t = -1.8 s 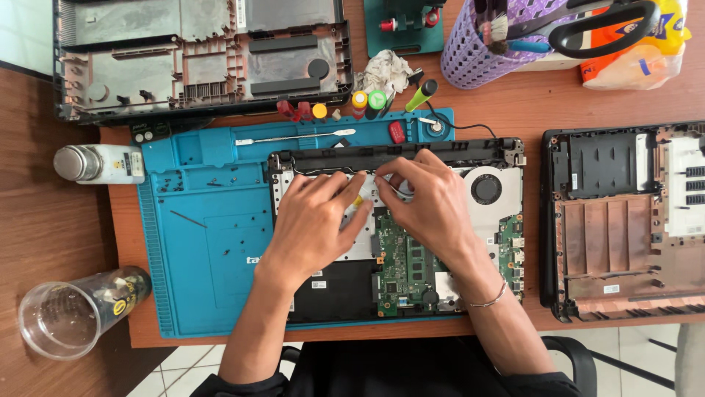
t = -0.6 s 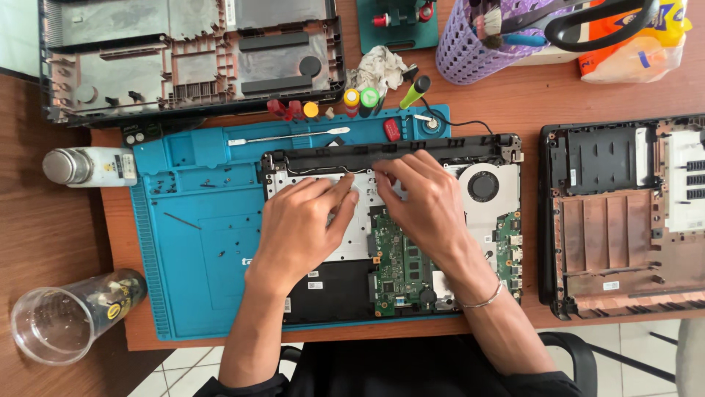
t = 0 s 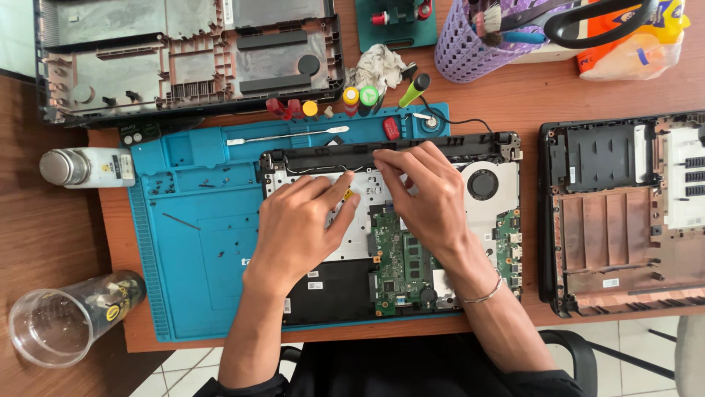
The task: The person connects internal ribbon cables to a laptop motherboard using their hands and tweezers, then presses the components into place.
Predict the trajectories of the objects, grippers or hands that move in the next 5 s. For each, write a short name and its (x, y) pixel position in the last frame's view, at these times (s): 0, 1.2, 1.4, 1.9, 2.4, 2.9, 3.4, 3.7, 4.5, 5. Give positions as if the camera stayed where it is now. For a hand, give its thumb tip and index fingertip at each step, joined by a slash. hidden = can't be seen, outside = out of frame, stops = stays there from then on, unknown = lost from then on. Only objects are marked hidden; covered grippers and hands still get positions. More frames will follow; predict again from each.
thin black and white laptop cable: (361, 169) (363, 171) (363, 172) (360, 170) (358, 173) (358, 173) (364, 172) (366, 172) (369, 191) (368, 190)
left hand: (355, 199)/(351, 177) (367, 204)/(357, 174) (366, 205)/(356, 174) (363, 204)/(356, 176) (361, 204)/(355, 179) (367, 204)/(355, 177) (372, 206)/(358, 175) (365, 200)/(359, 174) (363, 190)/(358, 185) (360, 187)/(353, 187)
right hand: (379, 162)/(378, 152) (371, 176)/(380, 177) (368, 174)/(378, 179) (366, 172)/(375, 171) (368, 170)/(374, 169) (368, 175)/(371, 170) (374, 186)/(377, 178) (384, 180)/(385, 170) (464, 185)/(470, 168) (446, 181)/(452, 169)

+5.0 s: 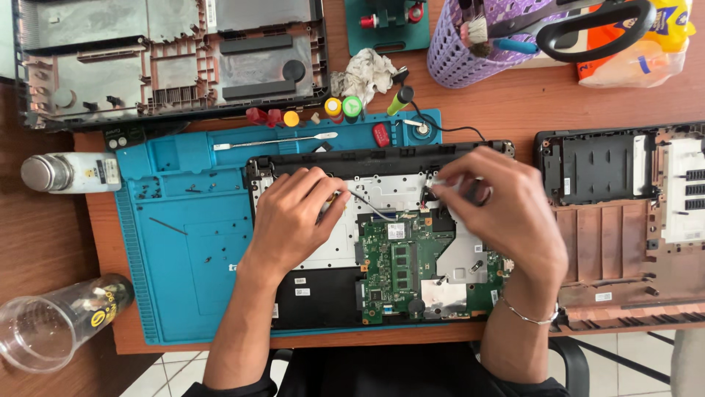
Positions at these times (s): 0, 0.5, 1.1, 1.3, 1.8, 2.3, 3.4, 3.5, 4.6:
thin black and white laptop cable: (355, 195) (353, 188) (349, 186) (349, 184) (350, 178) stops
left hand: (347, 193)/(339, 192) (330, 184)/(326, 185) (328, 199)/(333, 184) (329, 201)/(336, 184) (340, 209)/(340, 184) (342, 206)/(342, 182) (343, 212)/(338, 178) (344, 212)/(338, 178) (348, 216)/(341, 182)
right hand: (436, 188)/(442, 175) (377, 207)/(384, 194) (368, 200)/(376, 194) (367, 200)/(373, 192) (366, 180)/(375, 175) (359, 187)/(374, 192) (352, 187)/(358, 183) (350, 188)/(357, 185) (354, 184)/(356, 180)

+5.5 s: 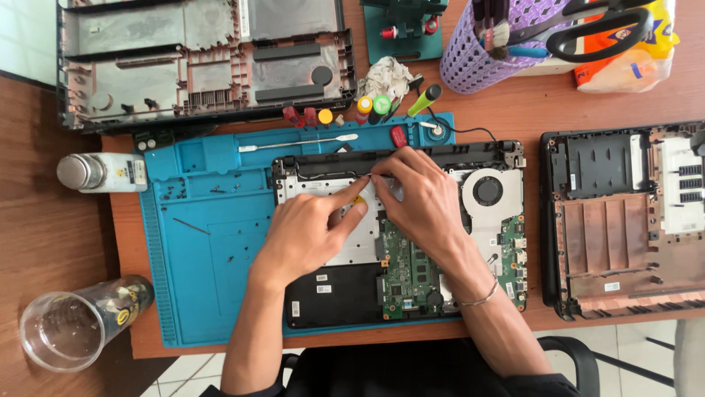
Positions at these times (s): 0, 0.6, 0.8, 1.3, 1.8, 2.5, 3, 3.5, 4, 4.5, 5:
thin black and white laptop cable: (369, 174) (367, 173) (367, 173) (367, 173) (368, 174) (367, 172) (368, 174) (367, 174) (382, 177) (396, 179) (376, 175)
metal tweezers: (393, 107) (393, 107) (393, 107) (393, 107) (393, 107) (393, 107) (393, 107) (393, 107) (396, 111) (398, 115) (321, 152)
left hand: (363, 209)/(367, 177) (362, 199)/(365, 175) (360, 199)/(363, 177) (364, 201)/(363, 179) (372, 204)/(366, 178) (371, 196)/(366, 178) (370, 199)/(364, 176) (355, 177)/(355, 171) (414, 122)/(401, 106) (410, 110)/(399, 107) (331, 155)/(327, 149)
right hand: (377, 178)/(378, 171) (377, 176)/(380, 169) (377, 176)/(380, 171) (376, 174)/(378, 167) (375, 173)/(378, 168) (374, 176)/(376, 169) (376, 179)/(375, 170) (377, 179)/(380, 169) (388, 188)/(395, 177) (394, 188)/(401, 180) (387, 183)/(389, 176)

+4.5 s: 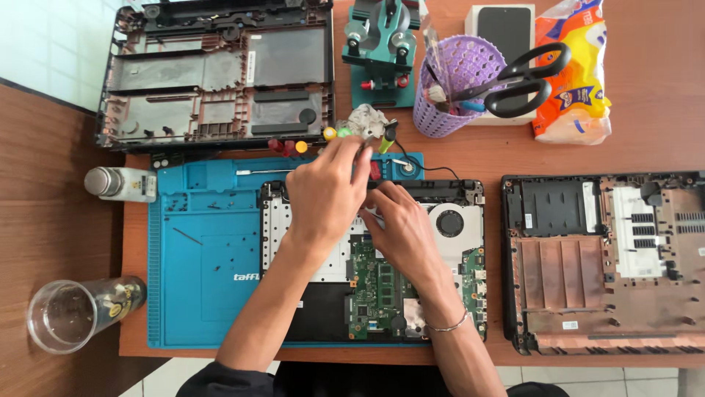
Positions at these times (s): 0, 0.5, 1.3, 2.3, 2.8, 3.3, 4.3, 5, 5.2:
thin black and white laptop cable: (365, 206) (346, 202) (340, 201) stops
metal tweezers: (361, 152) (295, 179) (276, 201) (287, 213) (290, 213) (287, 216) (293, 219) (300, 220) (301, 221)
left hand: (368, 149)/(360, 146) (299, 181)/(298, 176) (286, 200)/(288, 198) (297, 208)/(295, 208) (300, 208)/(298, 208) (299, 209)/(297, 209) (306, 213)/(301, 211) (310, 216)/(302, 210) (310, 217)/(301, 211)
right hand: (363, 214)/(368, 207) (356, 209)/(358, 203) (349, 204)/(354, 199) (348, 200)/(350, 194) (350, 202)/(349, 194) (348, 200)/(351, 195) (348, 201)/(350, 195) (342, 201)/(347, 196) (342, 200)/(346, 196)

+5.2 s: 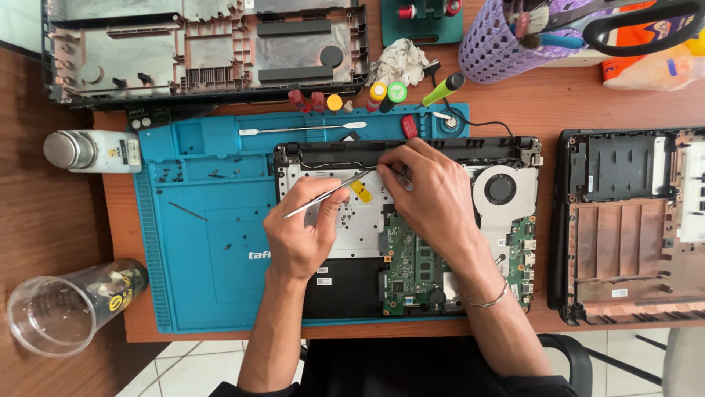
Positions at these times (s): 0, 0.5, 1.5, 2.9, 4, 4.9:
metal tweezers: (328, 193) (319, 195) (313, 191) stops
left hand: (345, 191)/(333, 183) (337, 189)/(326, 184) (333, 183)/(326, 182) (328, 185)/(323, 184) (329, 183)/(324, 182) (335, 183)/(328, 182)
right hand: (380, 168)/(384, 162) (384, 157)/(388, 156) (382, 180)/(390, 174) (402, 193)/(377, 168) (388, 172)/(392, 156) (392, 156)/(405, 167)

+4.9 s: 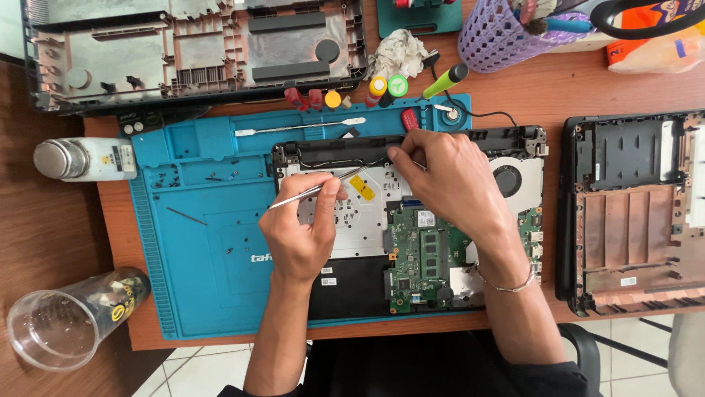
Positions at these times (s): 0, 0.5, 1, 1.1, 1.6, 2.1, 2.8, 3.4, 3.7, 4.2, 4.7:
right hand: (392, 150)/(406, 160) (393, 154)/(400, 155) (384, 158)/(393, 154) (384, 159)/(393, 155) (383, 163)/(390, 153) (381, 164)/(392, 158) (385, 159)/(392, 154) (385, 159)/(392, 154) (386, 163)/(392, 154) (385, 161)/(393, 154) (386, 168)/(386, 160)

